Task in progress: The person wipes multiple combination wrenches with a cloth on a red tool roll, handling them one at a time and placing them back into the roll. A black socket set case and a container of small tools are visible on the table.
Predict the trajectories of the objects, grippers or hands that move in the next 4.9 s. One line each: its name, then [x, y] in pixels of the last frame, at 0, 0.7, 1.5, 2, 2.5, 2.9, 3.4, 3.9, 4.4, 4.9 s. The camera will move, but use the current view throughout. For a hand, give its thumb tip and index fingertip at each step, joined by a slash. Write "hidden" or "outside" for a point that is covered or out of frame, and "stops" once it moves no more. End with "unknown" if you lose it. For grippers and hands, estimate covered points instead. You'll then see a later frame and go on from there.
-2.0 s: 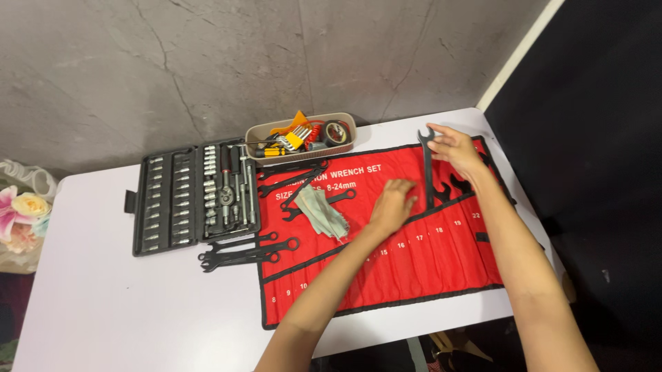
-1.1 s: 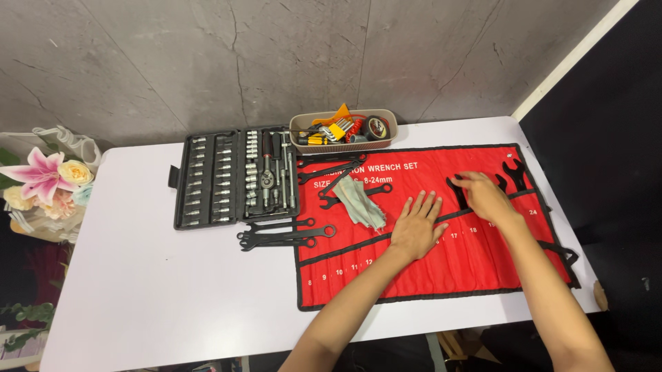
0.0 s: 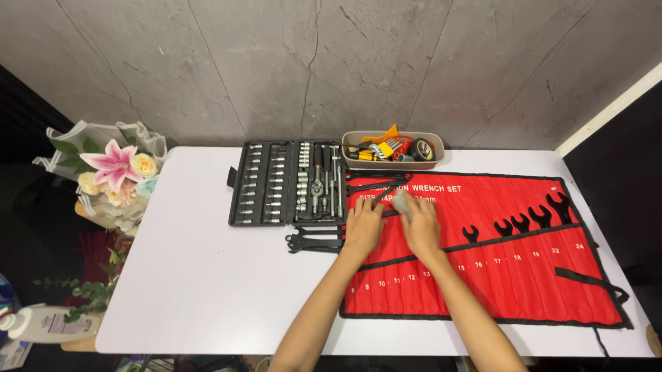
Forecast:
pale green cloth: [401, 204] [392, 210] [425, 207] [424, 203] [412, 200] [403, 221] [398, 225] [401, 218] [398, 223] [397, 232]
black combination wrench: [389, 213] [403, 208] [399, 209] [400, 205] [400, 192] [401, 190] [404, 186] [405, 185] [403, 186] [402, 193]
left hand: [381, 220]/[378, 207] [375, 223]/[378, 206] [377, 217]/[377, 206] [376, 205]/[373, 209] [378, 201]/[384, 212] [384, 208]/[385, 214] [383, 207]/[384, 208] [384, 205]/[386, 207] [385, 206]/[386, 211] [388, 209]/[387, 213]
right hand: [403, 215]/[404, 192] [399, 225]/[395, 201] [419, 222]/[424, 198] [417, 219]/[422, 195] [408, 210]/[413, 186] [411, 196]/[409, 186] [398, 196]/[394, 196] [403, 185]/[399, 185] [398, 190]/[396, 193] [396, 199]/[392, 201]

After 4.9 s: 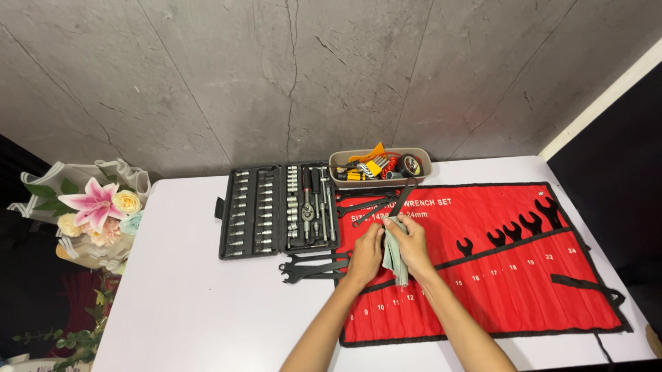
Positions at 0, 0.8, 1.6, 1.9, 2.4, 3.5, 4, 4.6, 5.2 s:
pale green cloth: [394, 250] [414, 284] [449, 238] [443, 221] [405, 222] [412, 230] [410, 255] [415, 286] [441, 260]
black combination wrench: [395, 210] [387, 226] [401, 225] [396, 219] [399, 220] [399, 214] [396, 226] [389, 230] [396, 223]
left hand: [383, 228]/[382, 232] [400, 187]/[399, 194] [376, 238]/[375, 237] [376, 231]/[380, 236] [369, 235]/[374, 222] [384, 231]/[383, 225] [390, 215]/[381, 208] [395, 198]/[371, 178] [373, 209]/[351, 191]
right hand: [390, 218]/[387, 219] [387, 264]/[387, 267] [438, 204]/[434, 205] [446, 197]/[447, 182] [403, 232]/[398, 215] [416, 206]/[413, 200] [398, 230]/[395, 227] [392, 265]/[391, 261] [426, 232]/[424, 228]

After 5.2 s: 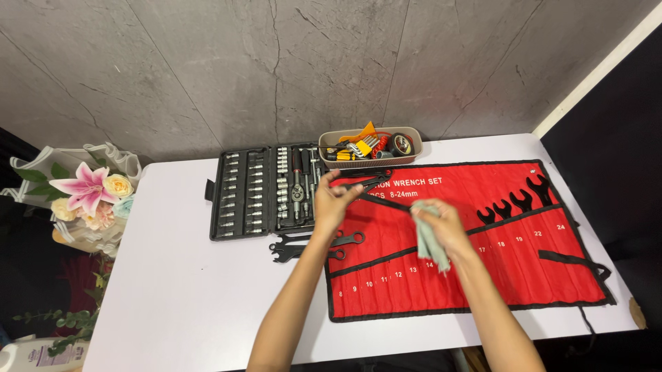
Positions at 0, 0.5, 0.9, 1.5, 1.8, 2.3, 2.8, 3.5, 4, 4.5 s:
pale green cloth: [429, 238] [442, 219] [444, 201] [429, 205] [423, 205] [434, 205] [415, 211] [398, 232] [401, 229] [400, 224]
black combination wrench: [385, 203] [395, 201] [397, 196] [388, 200] [385, 204] [386, 206] [389, 198] stops
left hand: [361, 189]/[340, 171] [374, 212]/[374, 209] [374, 208]/[372, 203] [366, 213]/[367, 205] [364, 214]/[367, 207] [364, 217]/[364, 210] [368, 214]/[367, 212] [376, 216]/[375, 214] stops
right hand: [415, 210]/[413, 206] [435, 189]/[435, 186] [440, 180]/[446, 173] [404, 202]/[398, 190] [397, 209]/[391, 200] [407, 205]/[403, 201] [422, 181]/[424, 181] [396, 199]/[395, 199] [397, 201]/[396, 200] [404, 192]/[403, 191]

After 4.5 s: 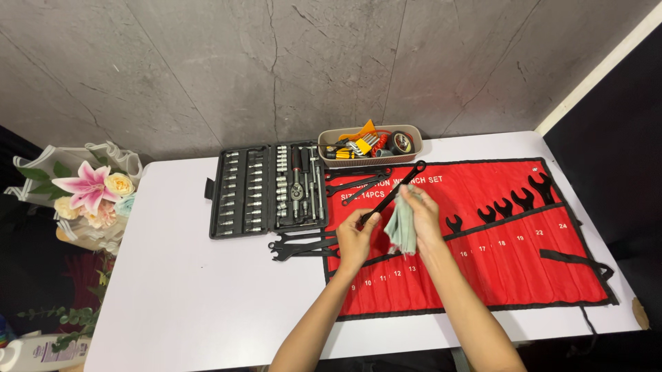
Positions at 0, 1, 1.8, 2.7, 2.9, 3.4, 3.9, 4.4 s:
pale green cloth: [401, 223] [393, 235] [434, 184] [448, 192] stops
black combination wrench: [392, 193] [387, 195] [383, 203] [422, 206] [421, 206] [417, 222] [417, 224] [422, 236]
left hand: [376, 214]/[375, 213] [372, 212]/[372, 211] [363, 212]/[363, 213] [419, 176]/[413, 173] [414, 182]/[410, 179] [406, 209]/[401, 198] [403, 215]/[406, 201] [412, 233]/[416, 228]
right hand: [405, 191]/[404, 190] [384, 204]/[384, 201] [426, 190]/[420, 177] [420, 211]/[417, 207] [420, 207]/[416, 203] [422, 237]/[434, 231] [431, 214]/[410, 200] [451, 244]/[423, 229]

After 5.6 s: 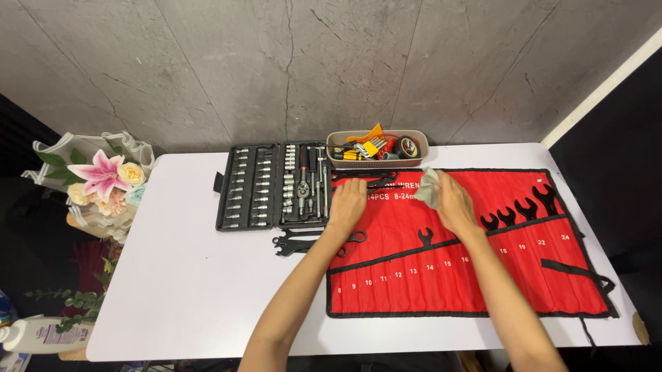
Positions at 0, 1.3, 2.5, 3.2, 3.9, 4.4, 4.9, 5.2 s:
pale green cloth: [427, 188] [395, 194] [415, 212] [393, 219] [398, 256] [436, 222] [445, 203] [415, 205]
black combination wrench: [373, 187] [386, 191] [392, 191] [398, 186] [390, 205] [394, 200] stops
left hand: [360, 191]/[360, 187] [369, 205]/[372, 212] [372, 206]/[377, 211] [381, 207]/[381, 212] [402, 175]/[388, 185] [370, 195]/[370, 196] [375, 212]/[376, 212] [374, 210]/[376, 205]
right hand: [436, 185]/[438, 171] [402, 204]/[392, 185] [418, 190]/[409, 191] [390, 192]/[388, 199] [378, 235]/[381, 239] [433, 199]/[429, 206] [446, 182]/[448, 186] [419, 198]/[420, 188]

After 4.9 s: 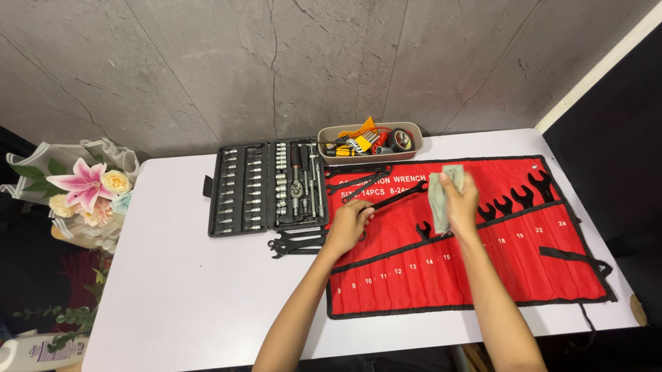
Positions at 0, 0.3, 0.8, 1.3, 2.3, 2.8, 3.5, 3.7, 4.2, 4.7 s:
pale green cloth: [443, 196] [412, 200] [400, 197] [404, 197] [400, 203] [415, 189] [412, 190] [398, 202] [418, 204] [415, 181]
left hand: [372, 209]/[373, 209] [371, 207]/[373, 202] [374, 210]/[375, 203] [375, 208]/[377, 203] [373, 205]/[378, 208] [373, 207]/[377, 210] [372, 207]/[377, 210] [371, 207]/[375, 210] [371, 208]/[380, 210] [374, 212]/[383, 218]
right hand: [442, 175]/[445, 178] [416, 193]/[417, 183] [397, 205]/[398, 188] [404, 204]/[403, 185] [407, 207]/[395, 188] [411, 201]/[407, 182] [412, 200]/[409, 181] [399, 210]/[390, 190] [424, 198]/[424, 182] [412, 196]/[412, 181]

